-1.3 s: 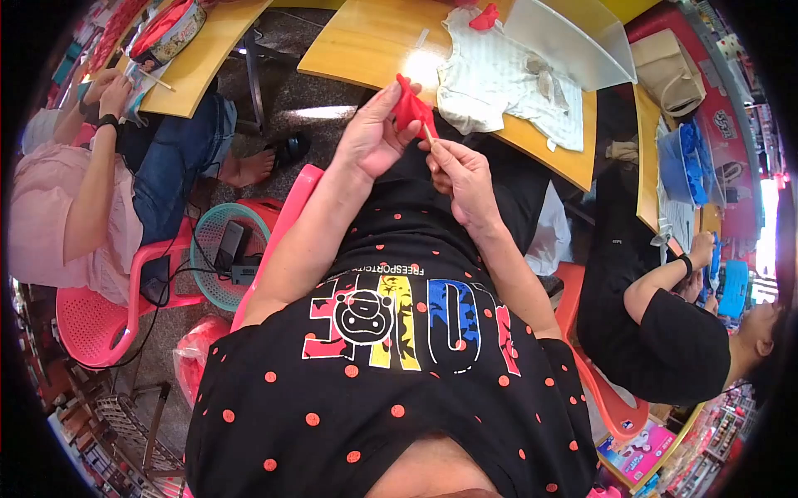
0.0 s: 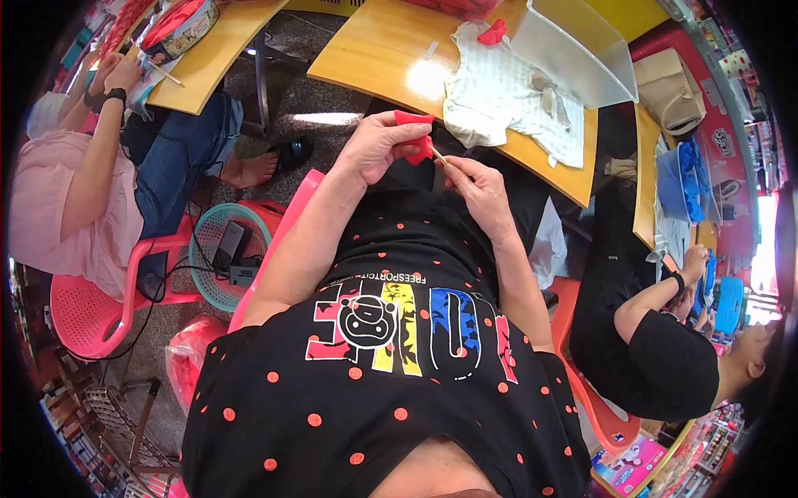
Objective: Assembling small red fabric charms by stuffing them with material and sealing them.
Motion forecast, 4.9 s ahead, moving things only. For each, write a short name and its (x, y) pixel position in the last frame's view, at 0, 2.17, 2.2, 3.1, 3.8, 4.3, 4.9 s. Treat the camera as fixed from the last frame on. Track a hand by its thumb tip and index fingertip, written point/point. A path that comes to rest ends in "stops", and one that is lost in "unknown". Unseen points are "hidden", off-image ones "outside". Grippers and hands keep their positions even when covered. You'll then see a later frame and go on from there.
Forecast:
red fabric pouch: (415, 137) (421, 116) (426, 114) (437, 121) (430, 127) (423, 115) (427, 130)
thin wooden stick: (439, 156) (436, 138) (441, 136) (441, 147) (430, 153) (429, 147) (450, 156)
left hand: (423, 124)/(426, 121) (395, 94)/(409, 94) (393, 94)/(407, 93) (414, 113)/(418, 104) (401, 102)/(412, 99) (406, 107)/(405, 99) (421, 120)/(418, 111)
right hand: (448, 167)/(440, 162) (443, 155)/(435, 150) (446, 153)/(441, 147) (447, 153)/(433, 152) (435, 158)/(422, 156) (438, 161)/(429, 160) (447, 160)/(446, 150)

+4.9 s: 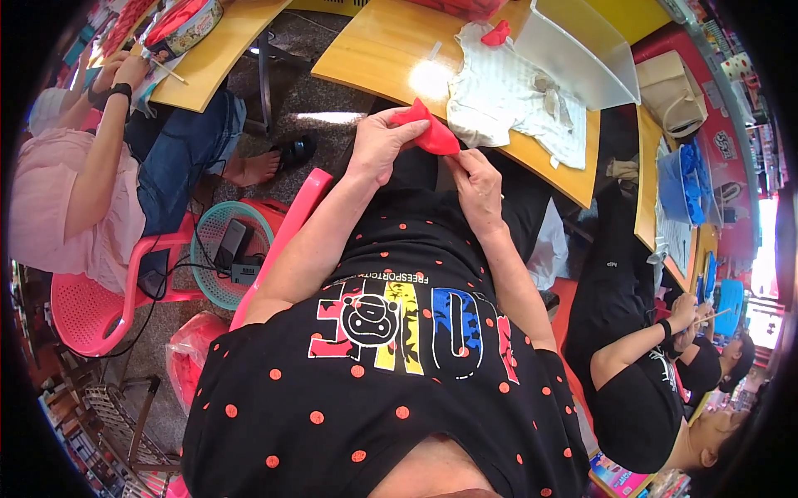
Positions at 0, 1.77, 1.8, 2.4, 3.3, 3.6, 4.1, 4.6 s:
red fabric pouch: (430, 131) (445, 145) (447, 147) (428, 133) (422, 110) (426, 113) (433, 118) (430, 122)
thin wooden stick: (453, 157) (497, 114) (493, 113) (506, 94) (505, 86) stops
left hand: (424, 121)/(421, 111) (425, 117)/(426, 123) (424, 118)/(423, 122) (429, 136)/(428, 135) (425, 111)/(426, 113) unknown
right hand: (450, 161)/(449, 151) (482, 144)/(477, 146) (481, 145)/(477, 146) (510, 125)/(512, 111) (589, 131)/(593, 127) (553, 123)/(556, 120) (541, 129)/(545, 126) (541, 129)/(544, 125)

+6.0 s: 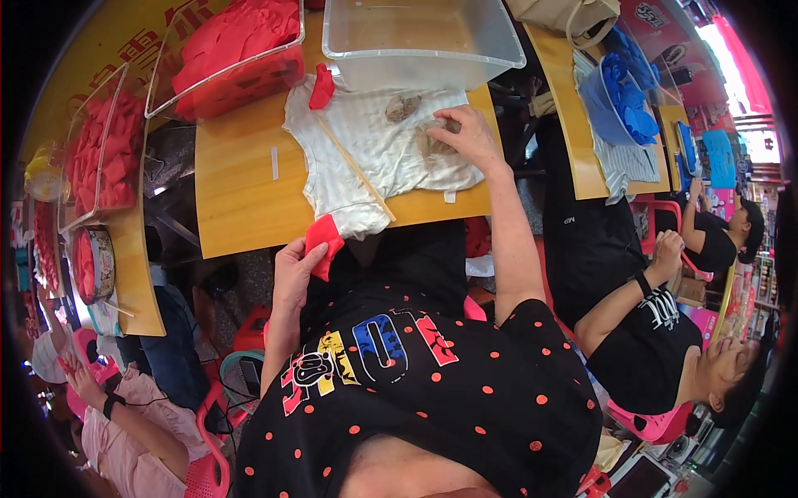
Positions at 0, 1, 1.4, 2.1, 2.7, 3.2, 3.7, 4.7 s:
red fabric pouch: (324, 244) (332, 246) (354, 194) (352, 174) (312, 182) (308, 186) (321, 189) (334, 180)
brown filling sachet: (438, 138) (443, 142) (402, 160) (388, 154) (371, 180) (336, 205) (343, 205) (353, 203)
left hand: (324, 245)/(327, 239) (332, 248)/(334, 240) (348, 190)/(356, 176) (349, 174)/(355, 165) (310, 183)/(317, 176) (301, 185)/(313, 181) (315, 191)/(309, 184) (342, 196)/(342, 193)
right hand: (434, 131)/(441, 118) (442, 128)/(440, 123) (412, 134)/(392, 135) (406, 149)/(375, 135) (374, 165)/(369, 151) (338, 190)/(335, 182) (344, 190)/(344, 180) (351, 183)/(354, 177)

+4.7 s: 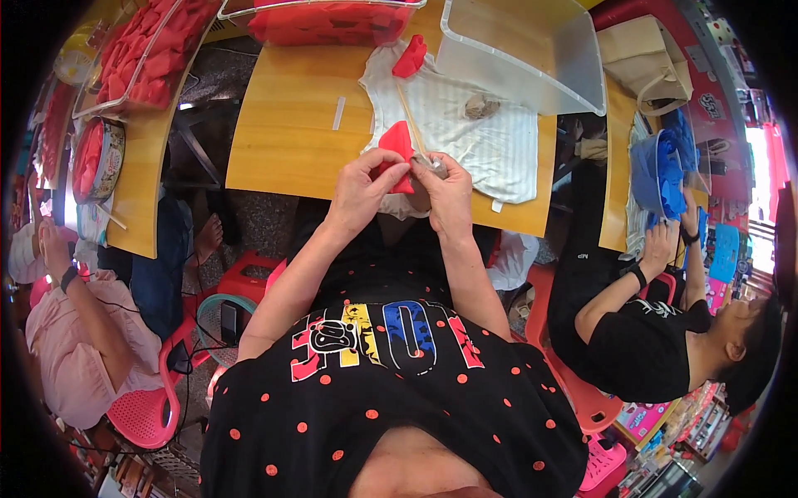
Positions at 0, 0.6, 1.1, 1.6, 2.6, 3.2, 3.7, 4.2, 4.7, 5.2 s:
red fabric pouch: (398, 152) (393, 141) (402, 135) (409, 144) (395, 148) (398, 154) (387, 151) (395, 168) (393, 176) (388, 168)
brown filling sachet: (421, 182) (409, 181) (408, 172) (410, 182) (405, 185) (410, 183) (401, 176) (418, 169) (421, 168) (423, 173)
left hand: (402, 171)/(402, 168) (403, 155)/(395, 130) (409, 149)/(407, 134) (414, 158)/(415, 146) (400, 156)/(403, 154) (398, 147)/(407, 162) (392, 142)/(387, 135) (392, 142)/(410, 164) (395, 155)/(397, 157) (391, 136)/(399, 140)
right hand: (414, 161)/(418, 156) (419, 154)/(410, 145) (417, 146)/(414, 140) (419, 154)/(422, 144) (417, 167)/(415, 161) (419, 158)/(417, 149) (408, 197)/(415, 145) (420, 170)/(417, 159) (408, 167)/(414, 153) (411, 174)/(411, 159)

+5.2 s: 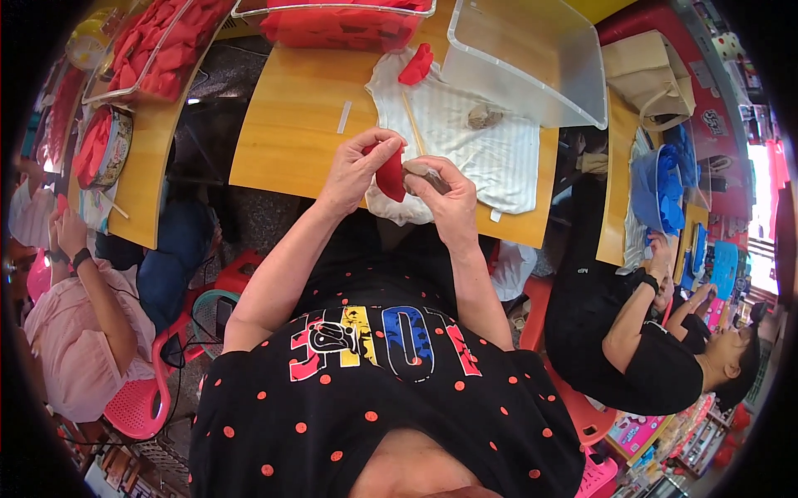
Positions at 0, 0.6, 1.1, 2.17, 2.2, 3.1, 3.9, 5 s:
left hand: (394, 140)/(402, 145) (404, 151)/(410, 159) (402, 155)/(410, 150) (390, 146)/(401, 146) (390, 147)/(402, 147) (401, 161)/(413, 156) (396, 160)/(410, 158) (391, 163)/(404, 166)

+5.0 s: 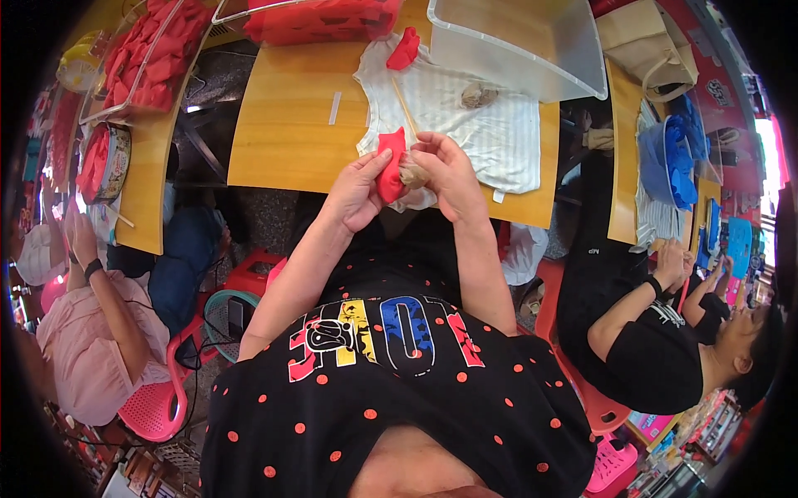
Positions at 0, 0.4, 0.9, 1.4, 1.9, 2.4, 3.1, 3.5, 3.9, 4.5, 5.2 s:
red fabric pouch: (391, 164) (394, 159) (398, 161) (391, 153) (403, 148) (399, 160) (400, 160) (393, 151) (407, 140) (414, 153) (407, 156)
brown filling sachet: (413, 172) (421, 163) (422, 167) (402, 170) (407, 173) (419, 163) (421, 171) hidden hidden hidden (424, 156)
left hand: (384, 150)/(399, 152) (387, 147)/(398, 148) (393, 152)/(404, 151) (381, 141)/(397, 143) (391, 147)/(403, 140) (401, 162)/(404, 147) (397, 159)/(407, 154) (386, 144)/(399, 139) (386, 139)/(398, 130) (419, 168)/(414, 145) (412, 169)/(411, 149)
right hand: (414, 150)/(417, 138) (418, 161)/(429, 150) (414, 165)/(419, 154) (407, 173)/(400, 162) (413, 166)/(412, 153) (417, 157)/(425, 152) (409, 166)/(411, 158) (398, 167)/(398, 150) (419, 154)/(423, 137) (428, 150)/(433, 140) (415, 159)/(425, 144)

